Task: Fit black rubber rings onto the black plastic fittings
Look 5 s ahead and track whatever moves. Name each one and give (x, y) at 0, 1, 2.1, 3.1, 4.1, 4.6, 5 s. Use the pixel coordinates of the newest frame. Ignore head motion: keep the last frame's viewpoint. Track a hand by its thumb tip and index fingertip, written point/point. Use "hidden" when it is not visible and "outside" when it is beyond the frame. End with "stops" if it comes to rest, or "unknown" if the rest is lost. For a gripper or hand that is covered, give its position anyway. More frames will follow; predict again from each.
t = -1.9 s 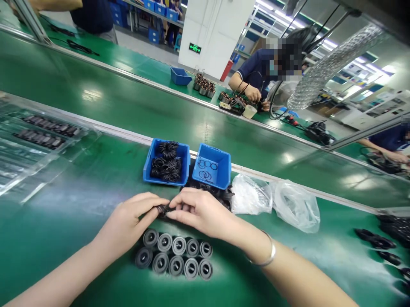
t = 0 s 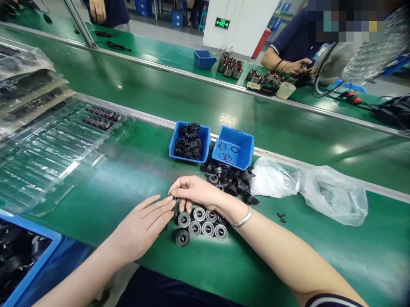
bunch of black rubber rings: hidden hidden hidden hidden (151, 202) (164, 208) (157, 203)
round black plastic fitting: (176, 200) (175, 196) (176, 197) (174, 195) (168, 193) stops
round black plastic fitting: (184, 219) (184, 219) (184, 219) (184, 219) (183, 225) (182, 211) (182, 200)
left hand: (159, 219)/(174, 214) (160, 218)/(175, 215) (159, 221)/(172, 216) (160, 219)/(173, 213) (156, 198)/(157, 194) (166, 204)/(173, 198) (160, 200)/(165, 196)
right hand: (169, 194)/(171, 194) (175, 198)/(169, 193) (176, 205)/(166, 193) (169, 190)/(166, 192) (186, 235)/(180, 223) (176, 205)/(179, 206) (185, 198)/(190, 201)

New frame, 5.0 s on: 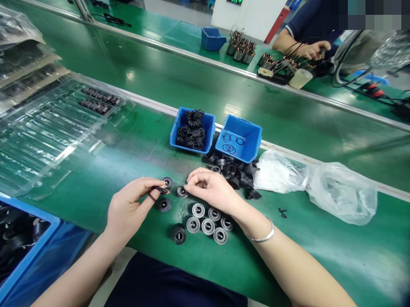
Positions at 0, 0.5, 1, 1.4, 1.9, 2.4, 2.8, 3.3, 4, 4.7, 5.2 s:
bunch of black rubber rings: (156, 193) hidden hidden hidden hidden hidden hidden (166, 208) (169, 207) hidden hidden
round black plastic fitting: (199, 210) (199, 210) (199, 210) (199, 210) (199, 210) (199, 210) (199, 210) (199, 205) (192, 199) stops
left hand: (158, 190)/(164, 185) (172, 216)/(183, 214) (171, 215)/(180, 213) (171, 217)/(179, 216) (171, 216)/(180, 214) (168, 217)/(178, 213) (169, 218)/(178, 214) (166, 204)/(173, 199) (171, 203)/(177, 195) (176, 222)/(188, 219) (177, 225)/(185, 218)
right hand: (185, 188)/(190, 192) (186, 188)/(191, 191) (178, 185)/(179, 187) (190, 187)/(180, 183) (184, 188)/(177, 185) (184, 196)/(176, 186) (180, 197)/(173, 183) (200, 213)/(195, 202) (194, 194)/(200, 199) (190, 192)/(197, 197) (188, 191)/(184, 192)

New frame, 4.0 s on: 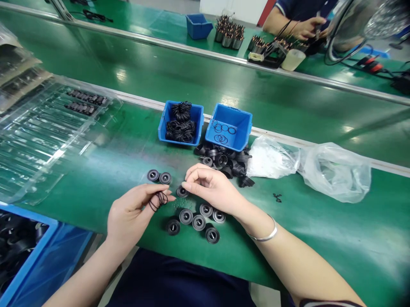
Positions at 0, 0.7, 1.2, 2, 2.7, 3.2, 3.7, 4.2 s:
bunch of black rubber rings: (158, 200) hidden hidden hidden hidden hidden (157, 206) (150, 202)
round black plastic fitting: (183, 191) (184, 190) (182, 189) (182, 189) (180, 187) (173, 178) stops
round black plastic fitting: (206, 209) (206, 209) (206, 209) (206, 209) (206, 209) (206, 209) (195, 196) hidden
left hand: (161, 196)/(166, 188) (167, 214)/(180, 210) (169, 217)/(178, 211) (171, 219)/(179, 213) (168, 219)/(177, 212) (167, 207)/(175, 203) (160, 204)/(163, 196) (152, 197)/(161, 193)
right hand: (182, 186)/(189, 191) (181, 185)/(188, 189) (178, 183)/(175, 185) (180, 184)/(175, 185) (182, 190)/(175, 181) (188, 178)/(183, 169) (190, 204)/(188, 193) (183, 191)/(177, 181)

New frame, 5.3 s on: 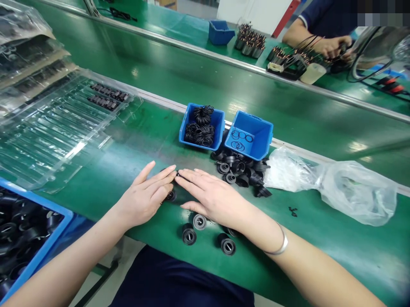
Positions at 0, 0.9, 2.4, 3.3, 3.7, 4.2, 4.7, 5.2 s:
bunch of black rubber rings: hidden (184, 211) (189, 225) hidden hidden hidden hidden hidden
left hand: (162, 191)/(173, 192) (187, 208)/(191, 201) (188, 213)/(201, 211) (195, 224)/(206, 220) (195, 226)/(202, 222) (197, 224)/(202, 224) (200, 224)/(205, 222) (199, 221)/(206, 224)
right hand: (181, 209)/(176, 180) (212, 209)/(208, 193) (213, 197)/(219, 204) (205, 194)/(206, 195) (217, 195)/(207, 190) (212, 194)/(203, 193) (211, 190)/(205, 193) (216, 186)/(207, 190)

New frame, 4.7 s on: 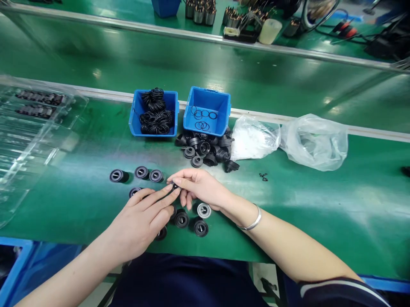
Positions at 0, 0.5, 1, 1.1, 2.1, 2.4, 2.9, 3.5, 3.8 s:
bunch of black rubber rings: hidden hidden hidden hidden (132, 208) (145, 225) (150, 226) (161, 204) (170, 203)
round black plastic fitting: (176, 187) (178, 185) (177, 183) (176, 183) (165, 176) stops
round black plastic fitting: (204, 210) (204, 210) (204, 210) (204, 210) (199, 207) (193, 201) (191, 201) (185, 185) (183, 183)
round black plastic fitting: (135, 194) (135, 194) (135, 194) (135, 194) (135, 194) (135, 194) (166, 205) (176, 214) (176, 214)
round black plastic fitting: (170, 211) (170, 211) (170, 211) (170, 211) (170, 211) (165, 208) (189, 225) stops
left hand: (165, 215)/(174, 211) (166, 213)/(176, 212) (164, 217)/(176, 213) (163, 215)/(175, 212) (137, 204)/(145, 200) (151, 216)/(160, 213) (157, 214)/(167, 212) (164, 198)/(171, 194) (173, 198)/(180, 192)
right hand: (173, 178)/(169, 183) (179, 173)/(170, 180) (176, 177)/(170, 179) (176, 179)/(171, 179) (200, 213)/(194, 200) (192, 205)/(188, 198) (192, 210)/(183, 195) (188, 202)/(183, 193) (182, 197)/(185, 199)

